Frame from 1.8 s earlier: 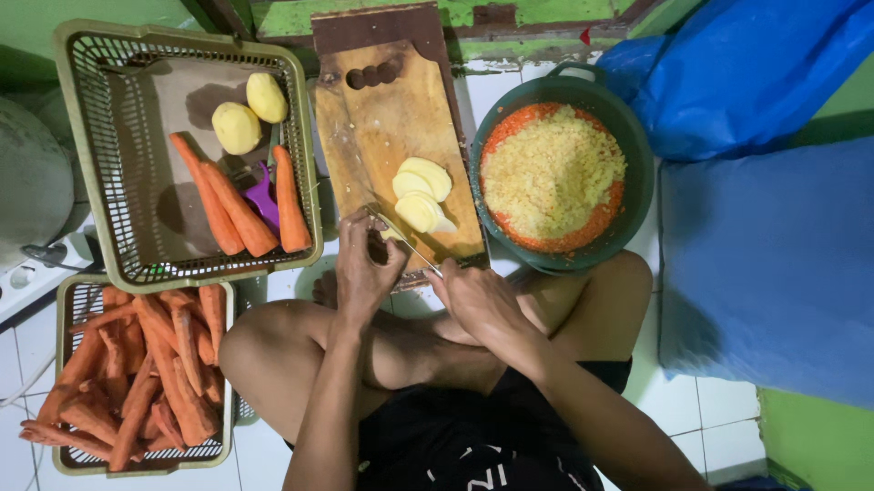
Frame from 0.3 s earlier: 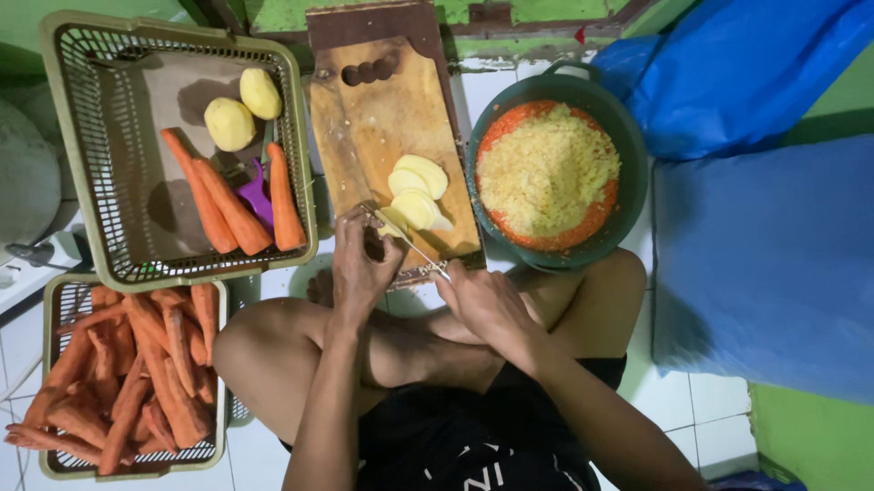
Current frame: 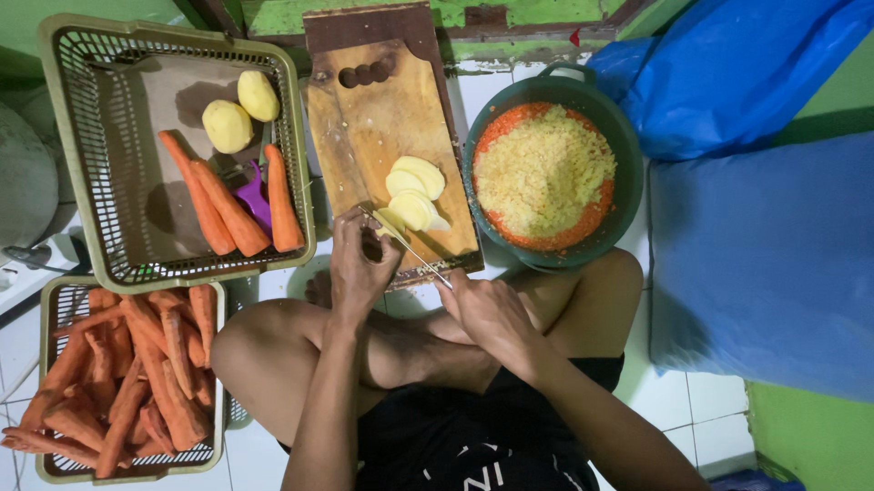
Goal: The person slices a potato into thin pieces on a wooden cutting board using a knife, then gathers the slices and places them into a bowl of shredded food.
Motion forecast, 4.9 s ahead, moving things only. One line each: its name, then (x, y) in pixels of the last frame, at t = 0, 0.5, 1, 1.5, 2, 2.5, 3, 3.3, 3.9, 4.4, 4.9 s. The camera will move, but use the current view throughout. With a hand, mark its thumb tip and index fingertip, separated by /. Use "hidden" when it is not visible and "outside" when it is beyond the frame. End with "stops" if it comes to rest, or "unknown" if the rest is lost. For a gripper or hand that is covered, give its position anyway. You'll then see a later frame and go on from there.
kitchen knife: (417, 255) (403, 242) (411, 250) (411, 253) (408, 253) (396, 241) (401, 230) (406, 226) (443, 209) (462, 219) (461, 221)
small potato end piece: (386, 230) (383, 229) (384, 229) (382, 228) (381, 227) (376, 227) (368, 223) (372, 220) (248, 177) stops
stack of potato slices: (408, 211) (408, 211) (408, 211) (408, 211) (408, 211) (408, 211) (408, 211) (408, 211) (408, 211) (418, 218) (338, 202)
left hand: (383, 240)/(374, 228) (384, 238)/(375, 226) (383, 239)/(373, 230) (384, 238)/(372, 236) (381, 237)/(370, 237) (382, 239)/(370, 238) (372, 238)/(362, 228) (375, 233)/(362, 218) (366, 229)/(355, 204) (417, 241)/(399, 218) (337, 209)/(322, 187)
right hand: (439, 289)/(459, 294) (415, 272)/(437, 278) (430, 279)/(452, 288) (432, 286)/(453, 291) (426, 284)/(448, 291) (411, 268)/(434, 278) (420, 254)/(434, 279) (422, 258)/(425, 285) (448, 247)/(444, 277) (456, 248)/(456, 285) (462, 254)/(455, 281)

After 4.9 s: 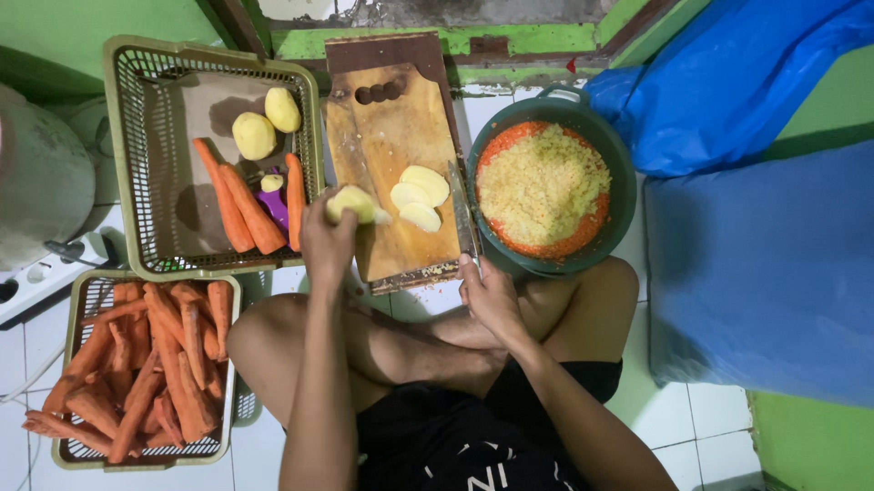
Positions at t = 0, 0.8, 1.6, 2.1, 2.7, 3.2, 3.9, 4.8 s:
kitchen knife: (466, 225) (472, 218) (465, 224) (465, 223) (479, 233) (460, 228) (451, 233) (439, 223)
stack of potato slices: (352, 206) (359, 188) stops
stack of potato slices: (427, 184) (424, 191) (394, 227) (371, 225) (362, 223) stops
potato slices cut into strips: (414, 206) (414, 206) (414, 206) (414, 206) (437, 208) (436, 220) (428, 214) (429, 213)
left hand: (351, 213)/(338, 193) (426, 230)/(441, 178) (402, 227)/(375, 202) (369, 234)/(348, 206) (444, 227)/(414, 198) (428, 237)/(425, 208) (424, 224)/(423, 215) (423, 221)/(423, 216)
right hand: (466, 256)/(458, 282) (475, 248)/(469, 274) (469, 256)/(462, 279) (470, 254)/(464, 278) (476, 259)/(479, 283) (462, 250)/(474, 262) (460, 257)/(477, 267) (441, 236)/(461, 247)

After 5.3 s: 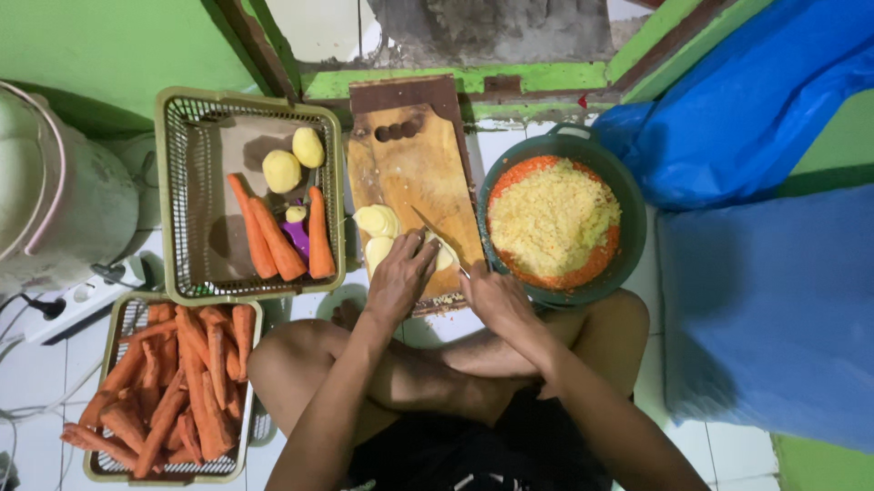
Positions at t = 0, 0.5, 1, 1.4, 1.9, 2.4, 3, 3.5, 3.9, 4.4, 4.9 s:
kitchen knife: (451, 256) (453, 260) (452, 257) (452, 262) (446, 257) (446, 261) (446, 264) (443, 236) (447, 242) (454, 262) (446, 270)
left hand: (436, 254)/(436, 249) (434, 252)/(435, 247) (433, 254)/(434, 248) (433, 256)/(433, 250) (434, 257)/(431, 252) (433, 258)/(430, 255) (431, 259)/(426, 255) (441, 264)/(432, 261) (449, 271)/(450, 254) (433, 262)/(442, 241) (435, 265)/(433, 262)

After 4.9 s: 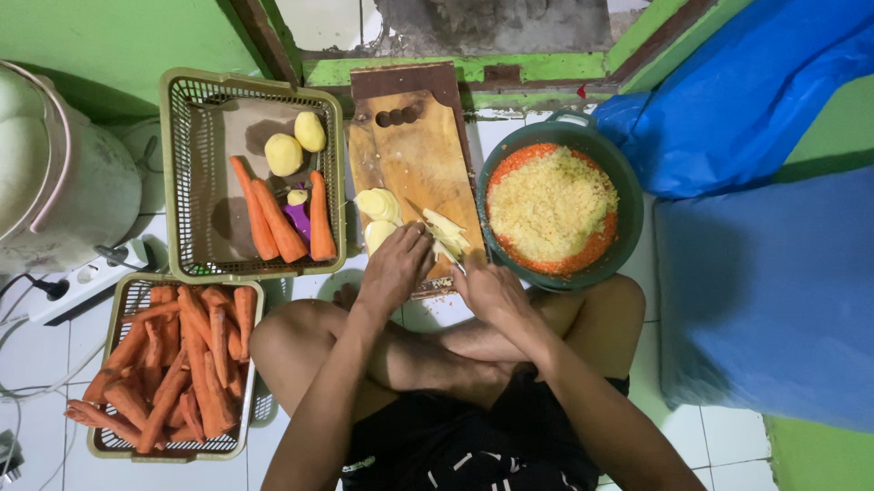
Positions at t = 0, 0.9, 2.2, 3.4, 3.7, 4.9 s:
kitchen knife: (445, 252) (437, 245) (441, 252) (452, 251) (431, 245) (473, 231)
left hand: (434, 247)/(432, 244) (432, 248)/(428, 244) (427, 251)/(423, 249) (434, 261)/(438, 240) (434, 260)/(439, 242) (460, 266)/(456, 227)
right hand: (447, 269)/(465, 275) (444, 264)/(463, 276) (445, 272)/(464, 291) (452, 268)/(465, 270) (444, 276)/(459, 268) (468, 256)/(473, 272)

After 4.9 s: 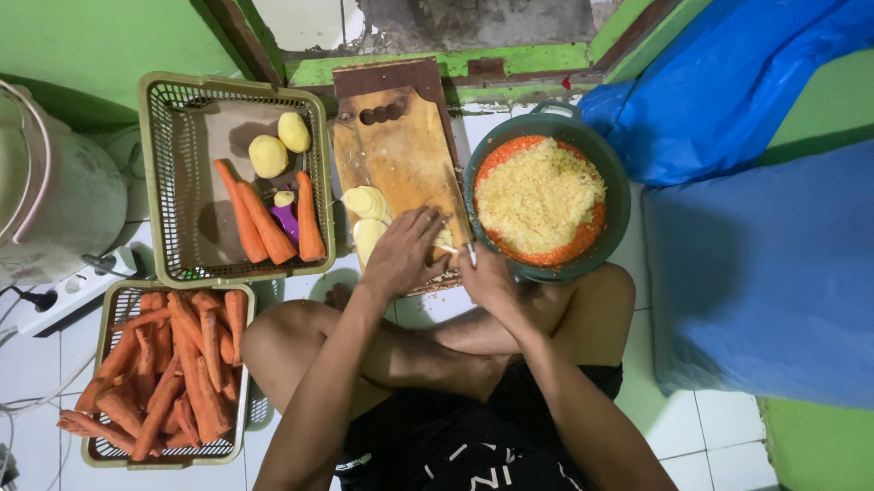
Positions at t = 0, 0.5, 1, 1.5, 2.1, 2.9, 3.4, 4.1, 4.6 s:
kitchen knife: (463, 225) (466, 235) (462, 233) (462, 234) (462, 240) (454, 234) stops
left hand: (451, 260)/(445, 222) (448, 235)/(439, 213) (442, 253)/(416, 204) (439, 249)/(429, 223) (445, 248)/(423, 220) (443, 236)/(437, 230) (445, 233)/(435, 233) (444, 238)/(436, 236) (441, 241)/(433, 235)

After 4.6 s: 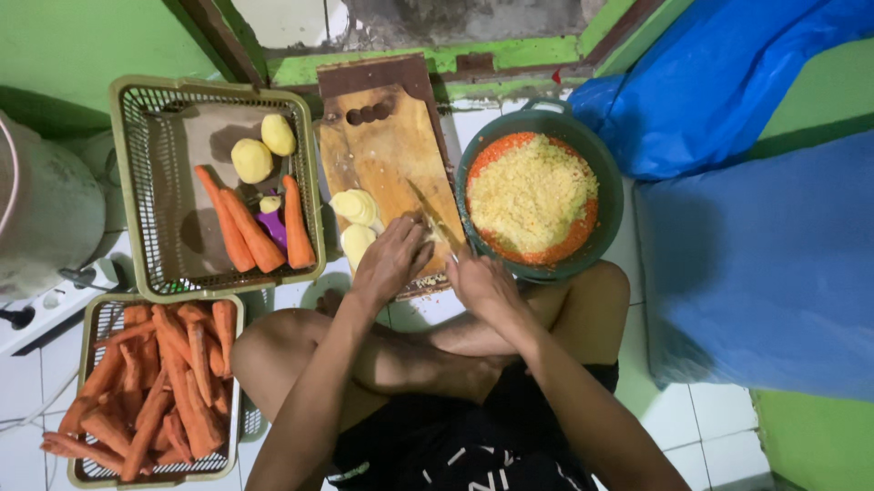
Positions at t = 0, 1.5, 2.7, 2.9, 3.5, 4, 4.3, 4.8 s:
kitchen knife: (441, 237) (433, 243) (432, 248) (428, 246) (429, 248) (433, 245) (432, 250) (434, 254)
right hand: (442, 258)/(459, 266) (436, 260)/(454, 269) (432, 264)/(450, 277) (429, 265)/(450, 282) (429, 266)/(445, 280) (438, 261)/(454, 276) (432, 268)/(451, 284) (436, 267)/(455, 286)

